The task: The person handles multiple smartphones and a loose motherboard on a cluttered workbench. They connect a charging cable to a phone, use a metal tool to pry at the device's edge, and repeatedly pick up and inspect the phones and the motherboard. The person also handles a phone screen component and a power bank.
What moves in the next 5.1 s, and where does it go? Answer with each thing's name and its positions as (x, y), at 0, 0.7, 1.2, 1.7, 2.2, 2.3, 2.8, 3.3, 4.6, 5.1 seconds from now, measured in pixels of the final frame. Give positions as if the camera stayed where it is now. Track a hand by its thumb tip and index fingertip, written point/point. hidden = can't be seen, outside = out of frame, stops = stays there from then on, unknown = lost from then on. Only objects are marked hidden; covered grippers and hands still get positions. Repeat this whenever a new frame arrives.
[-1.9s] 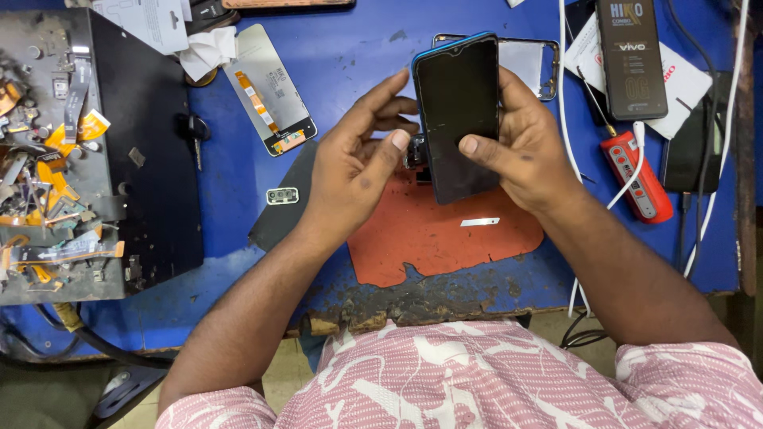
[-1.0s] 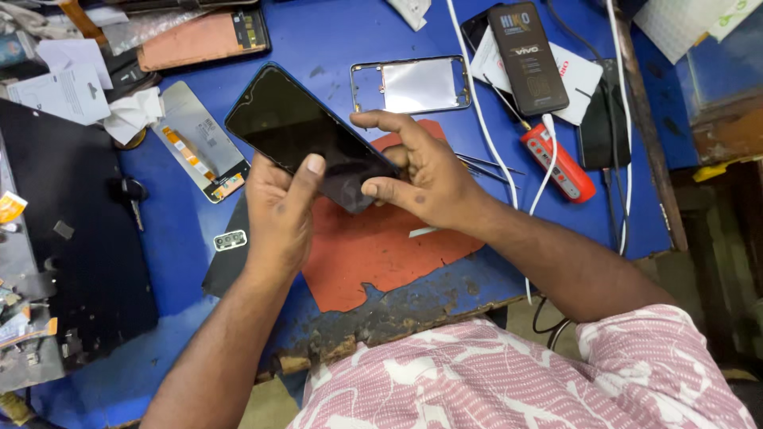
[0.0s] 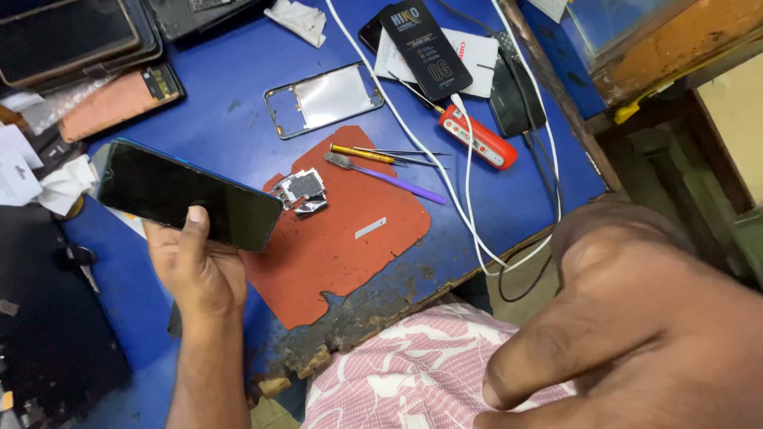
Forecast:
blue-edged smartphone: (190, 195) (214, 202) (221, 199) (235, 197) (245, 196) (245, 197) (232, 198) (248, 191) (262, 198) (264, 198)
white charging cable: (469, 173) (467, 171) (479, 171) (358, 216) (352, 213) (352, 212) (352, 216) (397, 248) (403, 257) (404, 258)
left hand: (205, 208)/(168, 176) (224, 215)/(193, 183) (241, 211)/(206, 183) (233, 206)/(226, 188) (242, 207)/(239, 190) (243, 206)/(238, 188) (254, 213)/(214, 191) (275, 207)/(238, 182) (275, 214)/(252, 185) (277, 216)/(255, 186)
right hand: (485, 380)/(484, 359) (436, 106)/(456, 100) (453, 95)/(457, 89) (317, 229)/(315, 213) (313, 227)/(316, 215) (314, 226)/(317, 215) (326, 220)/(330, 216) (343, 227)/(337, 216) (353, 237)/(350, 234) (353, 239)/(350, 236)

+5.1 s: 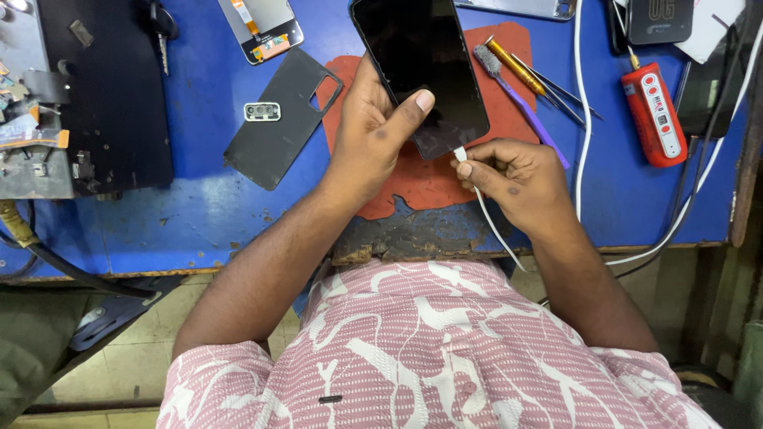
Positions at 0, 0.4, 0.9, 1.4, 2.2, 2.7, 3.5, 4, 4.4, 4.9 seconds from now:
blue-edged smartphone: (421, 66) (420, 68) (413, 68) (411, 67) (413, 68) (416, 74) (415, 75) (383, 88) (451, 232) (409, 214)
white charging cable: (485, 212) (485, 213) (483, 210) (484, 209) (483, 210) (485, 212) (486, 213) (478, 260) stops
left hand: (426, 96)/(417, 44) (426, 97)/(416, 48) (406, 81)/(407, 49) (381, 72)/(401, 44) (374, 68)/(404, 47) (421, 96)/(410, 50) (424, 100)/(411, 54) (390, 106)/(373, 59) (407, 225)/(394, 183) (430, 232)/(448, 192)
right hand: (464, 167)/(460, 161) (465, 167)/(461, 161) (465, 170)/(461, 159) (465, 168)/(461, 157) (465, 171)/(462, 158) (463, 171)/(461, 161) (466, 169)/(462, 164) (477, 198)/(497, 148) (493, 263)/(494, 218) (565, 109)/(578, 91)

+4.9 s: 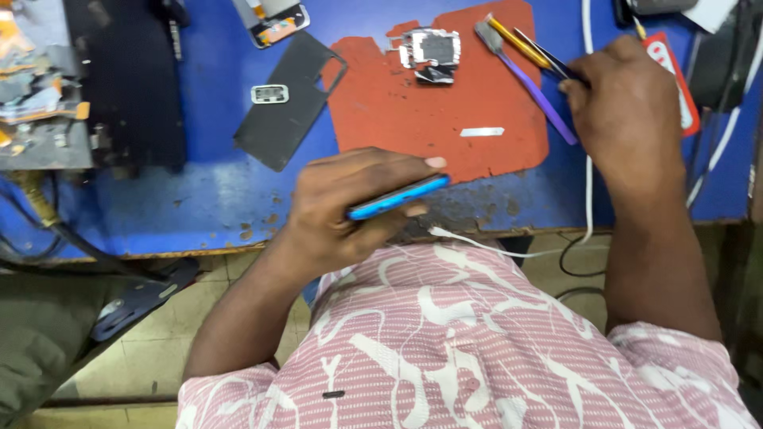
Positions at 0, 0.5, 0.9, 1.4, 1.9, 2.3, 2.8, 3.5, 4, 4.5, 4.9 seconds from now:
blue-edged smartphone: (397, 194) (413, 207) (417, 206) (420, 208) (417, 212) (416, 212) (418, 217) (416, 218) (414, 220) (409, 219) (411, 210)
metal tweezers: (554, 62) (644, 77) (568, 253) (553, 282) (551, 276) (548, 274) (556, 226) (555, 288) (545, 269) (549, 243) (552, 87)
left hand: (420, 213)/(434, 169) (435, 214)/(452, 177) (436, 215)/(454, 176) (442, 214)/(459, 174) (444, 217)/(455, 181) (444, 216)/(456, 181) (443, 222)/(453, 187) (441, 223)/(458, 186) (441, 233)/(455, 193) (437, 232)/(454, 194) (427, 224)/(453, 171)
right hand: (564, 85)/(576, 66) (670, 82)/(651, 72) (495, 256)/(511, 240) (458, 253)/(482, 235) (451, 248)/(469, 229) (453, 253)/(473, 231) (479, 239)/(492, 216) (454, 256)/(460, 229) (458, 255)/(466, 232) (470, 240)/(490, 230) (565, 123)/(568, 119)

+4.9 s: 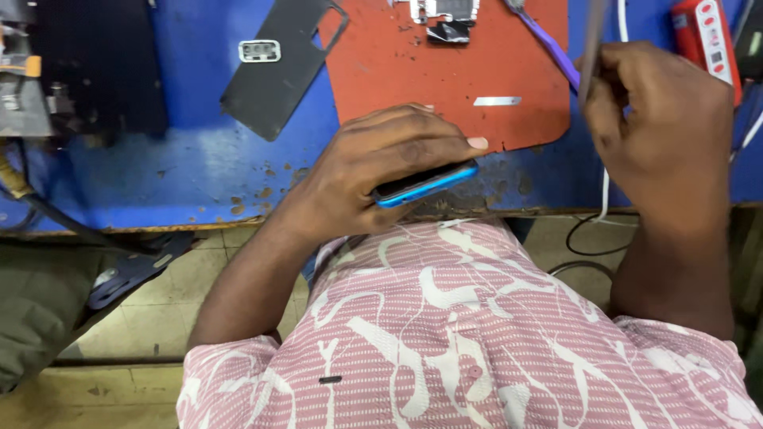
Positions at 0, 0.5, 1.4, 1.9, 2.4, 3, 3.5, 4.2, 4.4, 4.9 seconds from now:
blue-edged smartphone: (426, 184) (455, 175) (459, 184) (437, 47) (428, 25) (444, 28) (430, 40) (420, 47) (421, 44) (473, 42)
white charging cable: hidden hidden (560, 290) (574, 100) (568, 83) (560, 98) (570, 163) (557, 185) (552, 176) (567, 169)
left hand: (442, 199)/(477, 140) (453, 170)/(493, 116) (457, 202)/(499, 152) (456, 85)/(510, 14) (458, 59)/(503, 6) (501, 107)/(510, 24) (470, 77)/(492, 32) (481, 91)/(494, 58) (482, 92)/(503, 53) (509, 78)/(589, 44)
right hand: (604, 90)/(608, 85) (530, 249)/(525, 230) (543, 257)/(536, 229) (520, 101)/(531, 77) (516, 91)/(525, 76) (507, 107)/(515, 89) (528, 116)/(521, 102) (505, 127)/(504, 129) (507, 130)/(504, 121) (530, 105)/(527, 94)

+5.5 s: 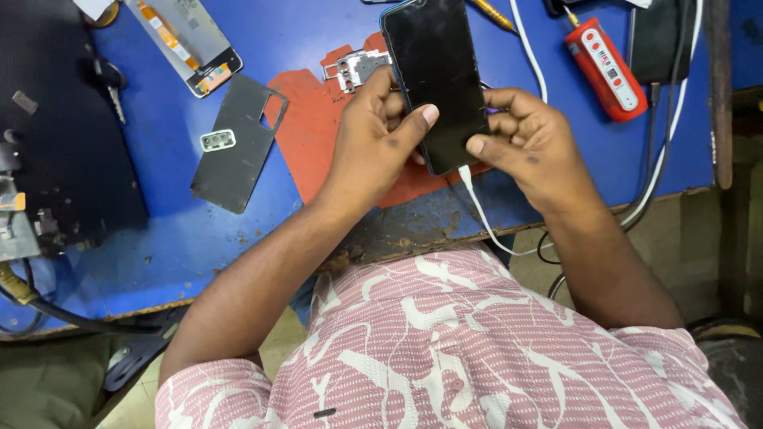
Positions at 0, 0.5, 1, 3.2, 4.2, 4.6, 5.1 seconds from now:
blue-edged smartphone: (436, 83) (513, 16) (489, 20) outside stops
white charging cable: (485, 222) (525, 159) (530, 146) (541, 124) stops
black phone with HIKO Vivo screen film: outside outside outside hidden (344, 24) (332, 15) (326, 24)
left hand: (432, 109)/(429, 85) (429, 125)/(438, 98) outside (377, 106)/(376, 91) (360, 82)/(350, 62) (367, 86)/(363, 69) (368, 92)/(364, 74)
right hand: (475, 141)/(472, 100) (534, 44)/(539, 4) (543, 41)/(552, 1) unknown

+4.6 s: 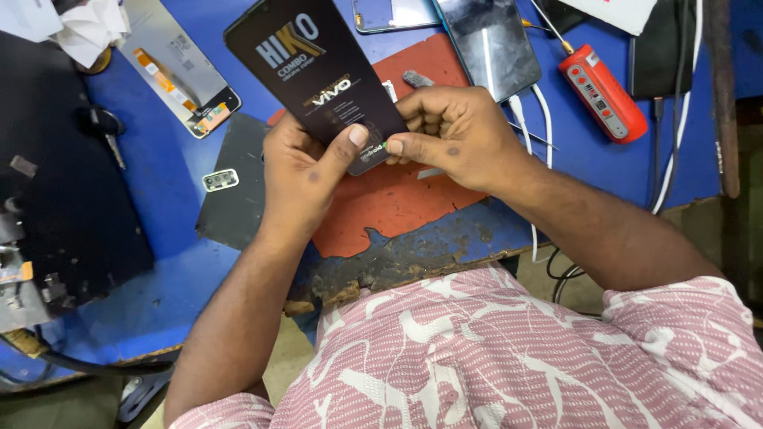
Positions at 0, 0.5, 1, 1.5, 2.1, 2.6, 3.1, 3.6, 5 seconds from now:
white charging cable: (528, 149) (528, 149) (528, 149) (528, 172) (551, 183) (459, 180) (432, 172) (427, 170) (449, 281)
black phone with HIKO Vivo screen film: (320, 81) (322, 84) (322, 81) (293, 73) (302, 79) (326, 91) (331, 91) (315, 85) (351, 136)
left hand: (359, 130)/(354, 114) (360, 133)/(356, 117) (365, 133)/(355, 112) (341, 117)/(327, 95) (346, 115)/(337, 98) (343, 115)/(355, 106) (350, 116)/(356, 107) (357, 123)/(357, 112) (290, 113)/(297, 97)
right hand: (396, 144)/(388, 127) (394, 144)/(387, 129) (427, 126)/(416, 97) (506, 106)/(524, 102) (520, 104)/(541, 102) (440, 177)/(443, 157) (413, 170)/(416, 152) (405, 164)/(407, 153) (403, 166)/(393, 154)

